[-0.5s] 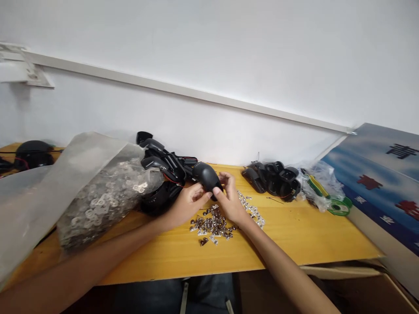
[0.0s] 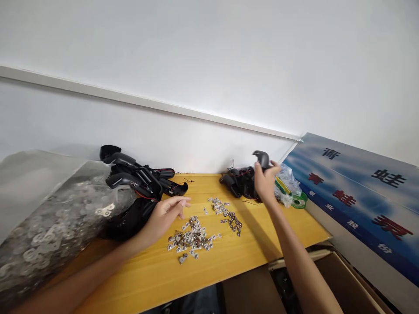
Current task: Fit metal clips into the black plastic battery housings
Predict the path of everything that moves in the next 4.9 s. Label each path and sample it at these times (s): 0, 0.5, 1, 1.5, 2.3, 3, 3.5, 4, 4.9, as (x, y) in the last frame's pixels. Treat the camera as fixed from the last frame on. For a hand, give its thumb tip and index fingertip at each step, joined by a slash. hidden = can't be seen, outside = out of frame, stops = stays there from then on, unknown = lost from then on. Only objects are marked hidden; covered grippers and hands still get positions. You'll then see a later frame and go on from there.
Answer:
black plastic battery housing: (262, 160) (266, 172) (270, 184) stops
black plastic battery housing: (173, 188) (173, 188) (170, 190) (198, 182) (171, 182) (170, 184) (171, 184) (174, 185) (178, 184)
left hand: (184, 202)/(189, 201) (187, 208)/(191, 215) (183, 205)/(187, 208) (180, 203)/(167, 184) (168, 193)/(169, 193) (179, 200)/(175, 190) (181, 201)/(176, 191) (182, 205)/(177, 194) (181, 207)/(179, 195)

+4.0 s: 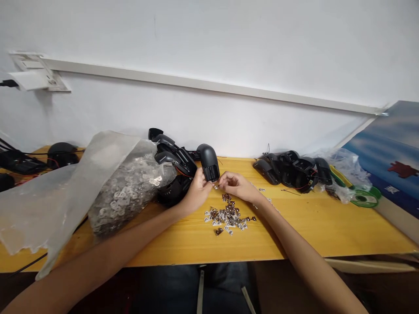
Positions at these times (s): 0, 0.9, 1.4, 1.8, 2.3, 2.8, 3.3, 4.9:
left hand: (217, 182)/(212, 171) (216, 184)/(214, 173) (219, 183)/(214, 172) (220, 185)/(216, 176) (219, 178)/(219, 174) (221, 176)/(220, 179) (222, 177)/(221, 180) (224, 185)/(226, 180)
right hand: (221, 190)/(221, 186) (218, 182)/(219, 179) (216, 180)/(221, 177) (221, 184)/(222, 184) (227, 178)/(228, 180) (228, 177)/(222, 178) (229, 174)/(222, 176) unknown

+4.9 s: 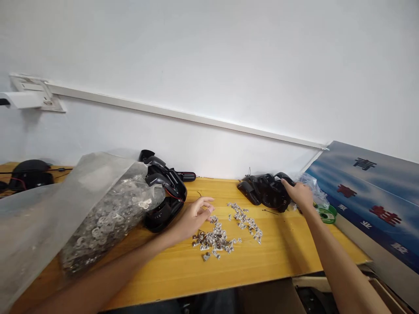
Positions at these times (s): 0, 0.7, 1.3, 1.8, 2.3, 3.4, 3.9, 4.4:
black plastic battery housing: (185, 176) (184, 177) (199, 180) (199, 187) (198, 187) (203, 188) (207, 189) (207, 188)
small metal clip: hidden hidden hidden hidden (212, 219) (210, 204) hidden hidden
left hand: (213, 207)/(214, 202) (209, 207)/(211, 208) (205, 204)/(207, 203) (203, 194)/(205, 193) (200, 200)/(201, 196) (209, 208)/(208, 200) (212, 211)/(214, 202) (213, 208)/(213, 200)

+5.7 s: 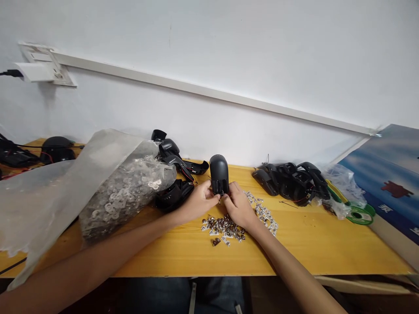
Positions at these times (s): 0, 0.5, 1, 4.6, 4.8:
left hand: (222, 197)/(222, 189) (221, 196)/(223, 191) (221, 197)/(222, 196) (216, 191)/(214, 200) (216, 193)/(212, 201)

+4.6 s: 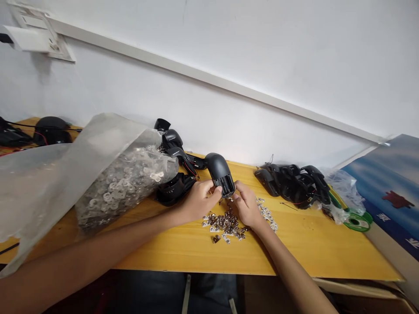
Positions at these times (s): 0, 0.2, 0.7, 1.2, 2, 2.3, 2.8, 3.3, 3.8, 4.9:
black plastic battery housing: (221, 174) (221, 175) (223, 172) (305, 153) hidden hidden hidden hidden hidden hidden
black plastic battery housing: (196, 162) (196, 162) (196, 162) (196, 162) (196, 162) (200, 164) (235, 174) (224, 171) (220, 164) (205, 167)
small metal clip: hidden hidden hidden hidden hidden hidden hidden hidden (235, 191) (218, 185)
left hand: (218, 187)/(215, 197) (219, 189)/(213, 198) (221, 193)/(217, 198) (222, 187)/(224, 193) (226, 193)/(226, 202) (222, 193)/(225, 191) (226, 192)/(221, 170) (215, 171)/(215, 182) (218, 177)/(220, 170) (214, 175)/(210, 162)
right hand: (233, 191)/(232, 197) (230, 193)/(229, 199) (225, 188)/(227, 179) (296, 155)/(311, 153) (210, 173)/(208, 158) (210, 168)/(211, 168) (242, 159)/(243, 160) (239, 193)/(235, 185) (237, 189)/(235, 191) (216, 184)/(216, 184)

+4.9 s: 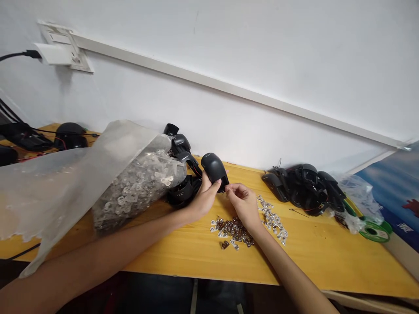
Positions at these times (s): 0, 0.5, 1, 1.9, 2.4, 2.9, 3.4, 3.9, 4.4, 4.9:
black plastic battery housing: (215, 172) (216, 173) (222, 170) (237, 165) (234, 163) (241, 171) (239, 171) (233, 172) (226, 172) (224, 174)
right hand: (224, 188)/(224, 188) (224, 187)/(231, 184) (231, 183)/(231, 183) (240, 179)/(243, 181) (236, 182)/(239, 184) (237, 191)/(234, 191) (234, 192)/(234, 194) (236, 193)/(235, 195) (235, 189)/(231, 188) (235, 189)/(232, 189)

